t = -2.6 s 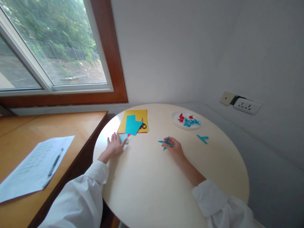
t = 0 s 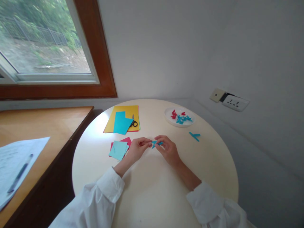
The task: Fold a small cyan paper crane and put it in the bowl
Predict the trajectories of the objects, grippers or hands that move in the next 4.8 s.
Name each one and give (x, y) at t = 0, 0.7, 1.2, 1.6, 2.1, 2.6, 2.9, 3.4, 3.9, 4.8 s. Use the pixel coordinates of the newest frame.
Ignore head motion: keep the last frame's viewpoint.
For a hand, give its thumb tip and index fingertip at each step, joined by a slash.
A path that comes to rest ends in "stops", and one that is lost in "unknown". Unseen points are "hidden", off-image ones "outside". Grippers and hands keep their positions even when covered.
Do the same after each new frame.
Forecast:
left hand: (153, 143)/(153, 143) (153, 144)/(152, 145) (154, 145)/(154, 146) (153, 145)/(153, 146) (154, 146)/(153, 147) (147, 138)/(145, 130) (129, 129)/(131, 129) (126, 133)/(121, 138) (151, 144)/(150, 139) (154, 145)/(153, 147)

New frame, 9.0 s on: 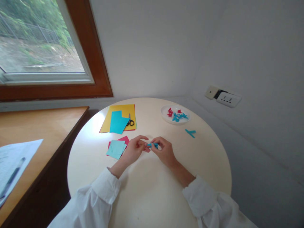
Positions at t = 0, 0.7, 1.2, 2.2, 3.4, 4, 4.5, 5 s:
small cyan paper crane: (153, 145) (153, 146) (153, 146) (151, 143) (147, 144) (145, 143) stops

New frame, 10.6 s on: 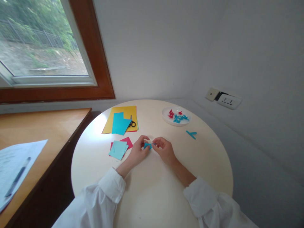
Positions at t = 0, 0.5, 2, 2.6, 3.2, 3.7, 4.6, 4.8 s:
left hand: (149, 147)/(149, 141) (149, 146)/(149, 140) (146, 142)/(144, 136) (148, 143)/(146, 138) (148, 146)/(148, 140) stops
right hand: (152, 145)/(153, 144) (152, 144)/(152, 141) (159, 140)/(157, 139) (154, 141)/(153, 140) (155, 142)/(154, 145) (159, 139)/(158, 142) (154, 142)/(154, 145) (154, 143)/(154, 145)

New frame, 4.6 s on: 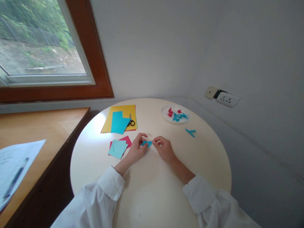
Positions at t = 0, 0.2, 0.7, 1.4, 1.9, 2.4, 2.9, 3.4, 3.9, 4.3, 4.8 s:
left hand: (148, 144)/(147, 138) (149, 145)/(148, 138) (149, 144)/(147, 138) (149, 143)/(147, 139) (149, 143)/(147, 139) (149, 143)/(146, 139) (149, 142)/(146, 137) (150, 139)/(145, 136) stops
right hand: (153, 140)/(153, 143) (153, 141)/(153, 143) (154, 140)/(153, 143) (153, 140)/(153, 143) (153, 140)/(153, 143) (159, 136)/(158, 138) (157, 137)/(156, 139) (157, 136)/(154, 136) (157, 136)/(154, 136) (157, 136)/(154, 136) (151, 143)/(150, 140)

